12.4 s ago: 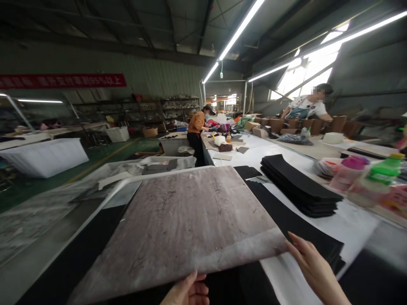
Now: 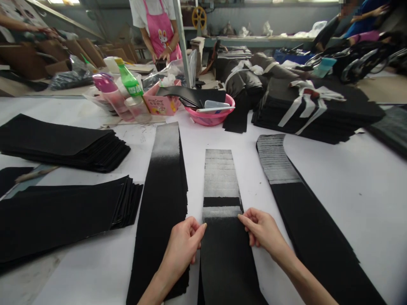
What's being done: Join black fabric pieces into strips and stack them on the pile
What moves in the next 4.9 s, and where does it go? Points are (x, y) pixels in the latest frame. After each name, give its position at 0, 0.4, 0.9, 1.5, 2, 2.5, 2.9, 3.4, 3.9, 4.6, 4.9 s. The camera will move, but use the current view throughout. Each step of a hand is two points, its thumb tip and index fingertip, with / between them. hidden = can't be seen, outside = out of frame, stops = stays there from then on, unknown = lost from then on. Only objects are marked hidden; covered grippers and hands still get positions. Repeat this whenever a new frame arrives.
black fabric piece with glued end: (228, 261) (228, 262) (227, 263) (229, 265) (229, 268) (229, 272) stops
left hand: (206, 224)/(200, 237) (207, 224)/(200, 238) (207, 224)/(201, 238) (208, 224)/(200, 237) (204, 226)/(204, 219) (200, 231)/(212, 215) (203, 231)/(212, 216) (204, 229)/(210, 218) (211, 216)/(210, 221) (209, 215)/(213, 205) (210, 215)/(217, 208)
right hand: (239, 214)/(245, 224) (239, 215)/(245, 224) (240, 215)/(245, 223) (239, 215)/(244, 222) (243, 216)/(244, 217) (246, 213)/(244, 212) (233, 221)/(227, 219) (233, 221)/(227, 218) (234, 221)/(227, 218) (228, 213)/(229, 208) (228, 213)/(227, 210)

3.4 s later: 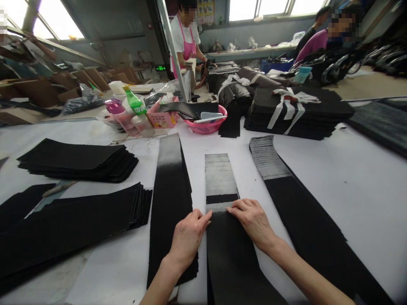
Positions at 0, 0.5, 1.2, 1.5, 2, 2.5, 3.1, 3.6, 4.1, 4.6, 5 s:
black fabric piece with glued end: (219, 205) (222, 205) (219, 205) (220, 205) (222, 207) (224, 208) stops
left hand: (208, 222)/(213, 212) (213, 210)/(213, 214) (212, 210)/(214, 201) (213, 210)/(218, 203) (215, 211)/(218, 208) (214, 213)/(221, 206) (215, 213)/(225, 206) (214, 214)/(227, 206) (215, 214)/(229, 206) stops
right hand: (233, 213)/(227, 211) (233, 213)/(227, 211) (228, 207)/(228, 203) (228, 207)/(227, 204) (231, 207)/(223, 207) (235, 206)/(226, 208) (233, 207)/(227, 209) (236, 208)/(231, 210) (238, 209)/(233, 208) (242, 209)/(233, 208) (243, 209)/(234, 209)

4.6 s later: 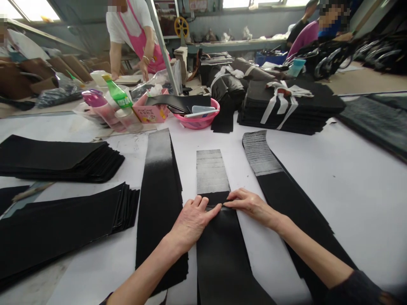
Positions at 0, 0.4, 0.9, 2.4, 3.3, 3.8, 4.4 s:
black fabric piece with glued end: (218, 205) (218, 205) (218, 204) (209, 205) (208, 205) (212, 205) (216, 206)
left hand: (205, 212)/(221, 204) (207, 213)/(222, 204) (207, 213)/(223, 204) (202, 207)/(205, 208) (201, 210)/(206, 206) (202, 213)/(210, 203) (195, 215)/(204, 206)
right hand: (233, 207)/(224, 206) (234, 207)/(225, 207) (234, 207)/(226, 207) (221, 207)/(210, 205) (223, 207)/(209, 205) (221, 208)/(214, 206) (234, 208)/(231, 207)

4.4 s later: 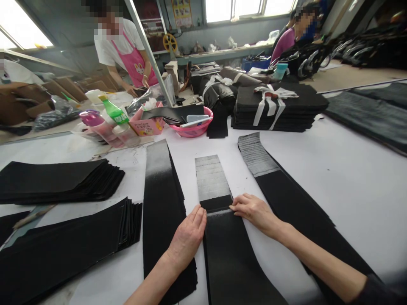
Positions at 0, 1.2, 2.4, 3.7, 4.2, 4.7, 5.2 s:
black fabric piece with glued end: (234, 258) (223, 268) (194, 277) (205, 296) (219, 200) (88, 245) (52, 260)
black fabric piece with glued end: (219, 211) (211, 223) (184, 258) (182, 241) (224, 186) (104, 238) (62, 258)
left hand: (199, 223)/(207, 212) (197, 231)/(197, 235) (162, 266)/(172, 259) (181, 248)/(186, 247) (201, 302)/(205, 271) outside (27, 276)/(21, 265)
right hand: (236, 211)/(234, 211) (223, 228)/(228, 225) unknown

